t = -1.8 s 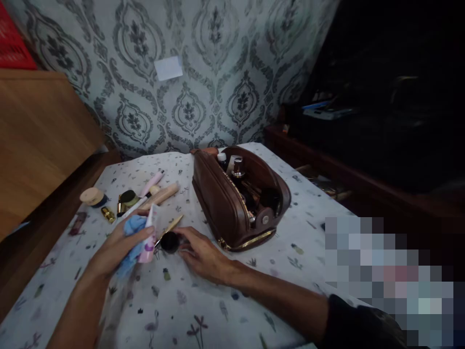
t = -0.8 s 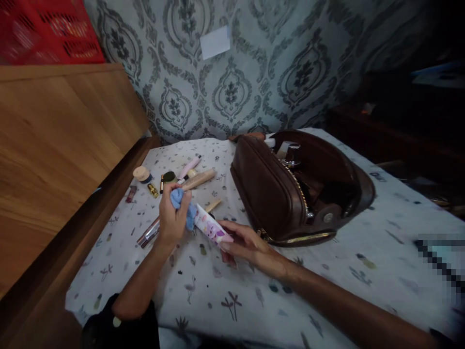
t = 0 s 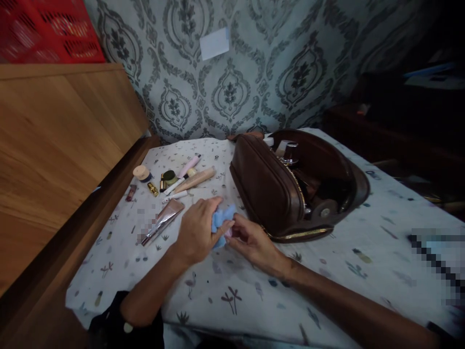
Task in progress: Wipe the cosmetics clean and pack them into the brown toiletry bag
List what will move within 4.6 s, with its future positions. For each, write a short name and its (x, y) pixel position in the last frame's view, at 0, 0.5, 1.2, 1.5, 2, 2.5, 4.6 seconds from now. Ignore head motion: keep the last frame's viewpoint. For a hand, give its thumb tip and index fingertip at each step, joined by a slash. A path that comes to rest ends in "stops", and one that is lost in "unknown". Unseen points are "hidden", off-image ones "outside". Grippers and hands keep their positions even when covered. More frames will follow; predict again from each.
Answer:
blue cleaning cloth: (222, 224) (208, 225) (206, 235) (209, 237) hidden hidden hidden
white tube with pink cap: (227, 232) (228, 220) (226, 234) (230, 235) (229, 239) (236, 228) (229, 231)
left hand: (222, 211)/(218, 198) (220, 243)/(223, 206) (206, 245)/(214, 240) (210, 244)/(219, 239) unknown
right hand: (221, 237)/(218, 228) (233, 222)/(228, 208) (233, 240)/(228, 229) (233, 237)/(235, 232) (220, 248)/(230, 238) (236, 227)/(237, 230) (239, 244)/(230, 218)

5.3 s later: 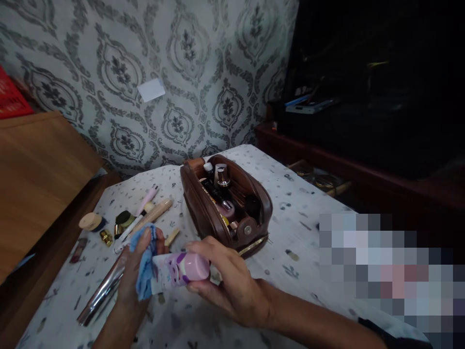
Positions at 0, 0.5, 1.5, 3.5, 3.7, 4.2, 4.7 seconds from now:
blue cleaning cloth: (146, 262) (170, 264) (179, 252) hidden (208, 239) (207, 243) (207, 250)
white tube with pink cap: (178, 269) (195, 276) hidden (241, 218) (237, 220) (239, 222) (239, 216)
left hand: (152, 225)/(158, 233) (184, 243)/(175, 258) (190, 234)/(193, 225) unknown
right hand: (191, 292)/(183, 248) (192, 289)/(183, 261) unknown

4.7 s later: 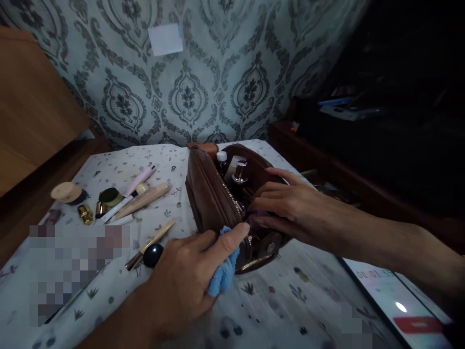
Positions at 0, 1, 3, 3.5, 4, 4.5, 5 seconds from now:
blue cleaning cloth: (224, 269) (133, 231) (95, 266) (151, 257) (135, 268) (122, 262) (118, 261)
shiny gold cosmetic tube: (85, 214) (85, 214) (136, 252) (168, 238) (162, 246) (168, 232) (168, 230)
left hand: (214, 266)/(248, 222) (131, 233)/(138, 221) (115, 259)/(128, 240) (165, 248)/(166, 234) (147, 229)/(144, 250) (135, 231)/(147, 232) (137, 237)/(136, 245)
right hand: (255, 216)/(255, 224) (247, 221)/(233, 201) (155, 273)/(153, 244) (168, 254)/(174, 244) (152, 273)/(160, 259) (162, 250)/(170, 237) (157, 257)/(171, 240)

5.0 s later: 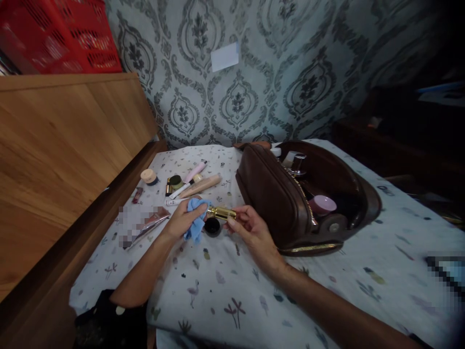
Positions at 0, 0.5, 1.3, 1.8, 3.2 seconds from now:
blue cleaning cloth: (195, 219) (199, 219) (201, 218) (201, 221) (210, 227)
shiny gold cosmetic tube: (222, 213) (220, 220) (222, 221) (224, 224) (229, 220)
left hand: (211, 204)/(205, 213) (211, 207)/(211, 205) (212, 205)/(211, 207) (213, 207)/(214, 207) (217, 218)/(211, 230)
right hand: (228, 218)/(232, 213) (223, 220)/(224, 227) (228, 217)/(226, 231) (224, 217)/(220, 236) (220, 238)/(217, 233)

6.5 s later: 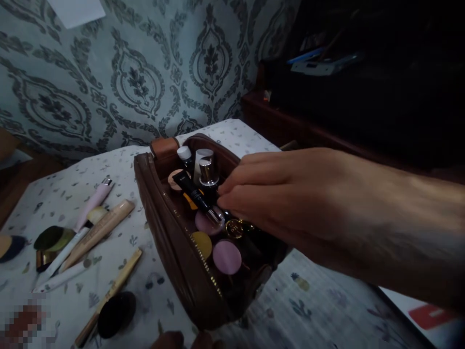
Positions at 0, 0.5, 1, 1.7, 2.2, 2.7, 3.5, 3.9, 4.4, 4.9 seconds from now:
blue cleaning cloth: hidden hidden outside (164, 321) outside outside outside outside outside (207, 334)
white tube with pink cap: (226, 257) (226, 257) (226, 257) (227, 259) (228, 261) (228, 256) (223, 262) (222, 261) (231, 259) (241, 256)
shiny gold cosmetic tube: (234, 228) (240, 246) (251, 281) (233, 233) (236, 233) (234, 233) (231, 233) (237, 220) (248, 194) (262, 192)

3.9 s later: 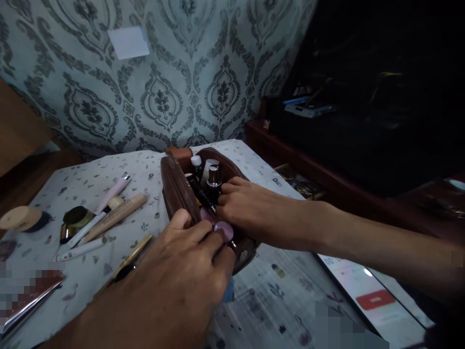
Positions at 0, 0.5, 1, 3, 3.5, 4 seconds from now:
blue cleaning cloth: (228, 290) (213, 276) (212, 266) (192, 246) (188, 251) (190, 259)
white tube with pink cap: (223, 232) (229, 230) (236, 227) (221, 212) (222, 208) (221, 218)
shiny gold cosmetic tube: (235, 205) (244, 186) (252, 182) hidden (244, 204) (249, 199)
left hand: (228, 272)/(225, 261) (221, 230)/(226, 236) (223, 221)/(224, 217) (215, 203)/(213, 208) (212, 210)/(211, 213) (211, 216)/(214, 224)
right hand: (228, 218)/(234, 230) (240, 189)/(245, 197) (268, 173)/(259, 179) unknown

